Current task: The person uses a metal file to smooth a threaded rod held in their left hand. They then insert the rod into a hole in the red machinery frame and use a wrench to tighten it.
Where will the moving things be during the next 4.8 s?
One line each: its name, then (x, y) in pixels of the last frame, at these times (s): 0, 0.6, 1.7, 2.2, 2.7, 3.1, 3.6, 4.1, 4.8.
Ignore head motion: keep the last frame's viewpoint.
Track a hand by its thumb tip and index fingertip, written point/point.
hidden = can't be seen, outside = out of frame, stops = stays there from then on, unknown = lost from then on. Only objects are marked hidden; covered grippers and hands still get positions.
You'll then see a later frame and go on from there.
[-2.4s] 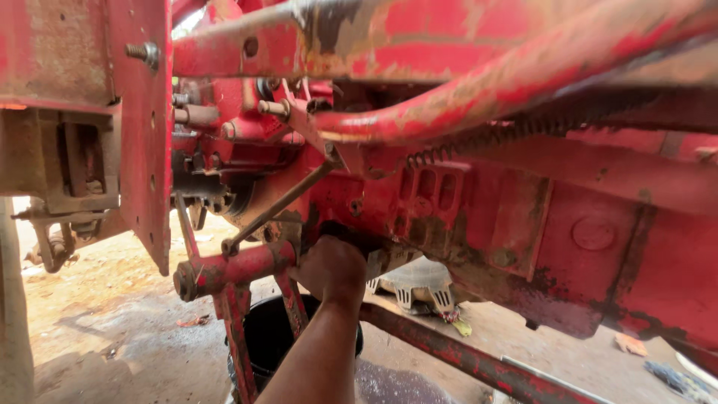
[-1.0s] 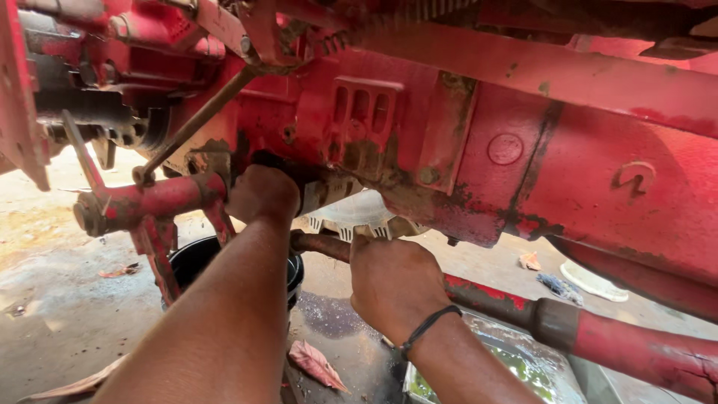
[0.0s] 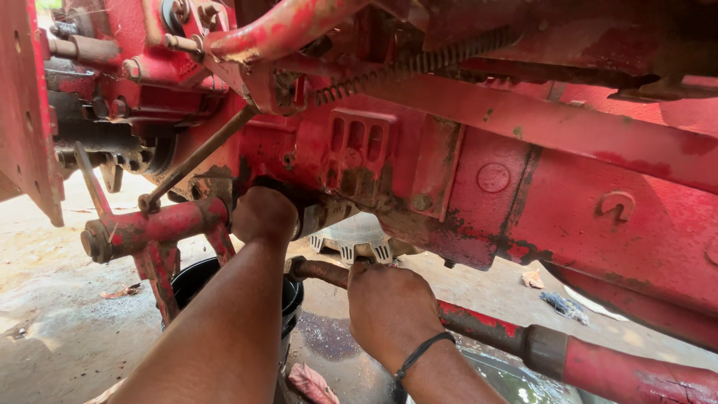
left hand: (275, 198)/(269, 205) (275, 201)/(268, 209) (274, 202)/(272, 209) (278, 199)/(267, 206) (272, 202)/(269, 212) (270, 203)/(267, 210) (269, 202)/(262, 210) (262, 199)/(253, 207) (266, 202)/(256, 210)
right hand: (370, 300)/(370, 288) (357, 297)/(359, 282) (310, 290)/(364, 247) (310, 290)/(354, 259) (311, 290)/(352, 272) (312, 295)/(303, 272) (315, 302)/(317, 281) (316, 302)/(328, 280) (317, 299)/(344, 284)

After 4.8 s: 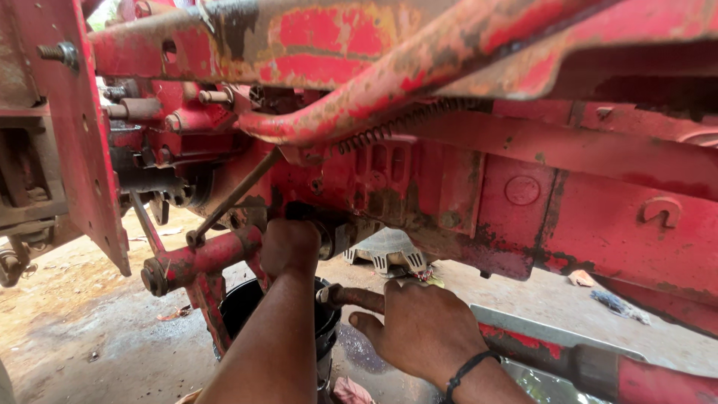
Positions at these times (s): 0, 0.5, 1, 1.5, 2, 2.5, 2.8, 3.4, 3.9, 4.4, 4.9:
left hand: (302, 225)/(293, 233) (308, 223)/(301, 229) (298, 220)/(290, 219) (296, 218)/(287, 222) (302, 223)/(295, 226) (305, 220)/(301, 222) (311, 220)/(305, 221) (305, 230)/(294, 232) (303, 228)/(290, 226) stops
right hand: (356, 321)/(382, 305) (358, 328)/(345, 312) (350, 325)/(381, 319) (353, 328)/(358, 313) (356, 329)/(349, 309) (358, 331)/(352, 311) (356, 331)/(352, 315) (352, 329)/(380, 321) (352, 328)/(368, 318) stops

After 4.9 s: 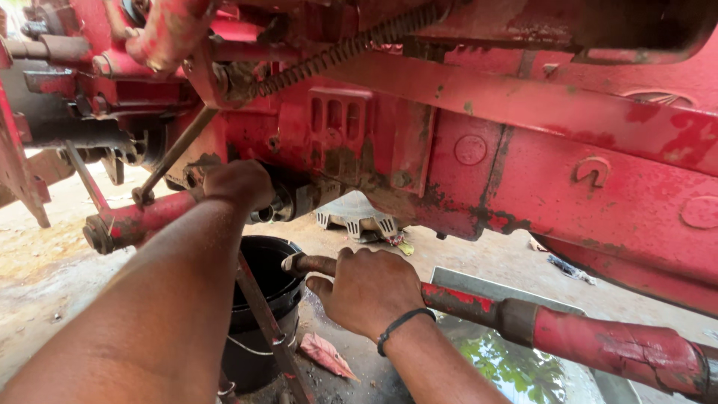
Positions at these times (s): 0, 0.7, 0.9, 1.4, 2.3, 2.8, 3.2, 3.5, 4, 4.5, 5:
right hand: (311, 283)/(325, 272) (313, 282)/(327, 269) (314, 286)/(351, 278) (333, 283)/(358, 288) (336, 284)/(358, 287) (334, 285)/(335, 279) (331, 283)/(356, 286) (329, 283)/(357, 285) (325, 285)/(356, 288) (324, 283)/(356, 286) (327, 282)/(350, 286)

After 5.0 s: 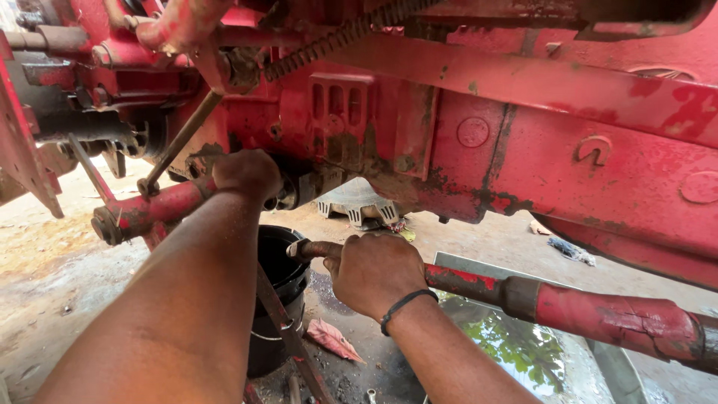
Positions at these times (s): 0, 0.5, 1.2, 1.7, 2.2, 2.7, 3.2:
left hand: (266, 174)/(262, 174) (275, 183)/(273, 183) (274, 175)/(272, 177) (270, 178)/(266, 179) (272, 177)/(264, 173) (269, 171)/(260, 169) (265, 171)/(258, 169)

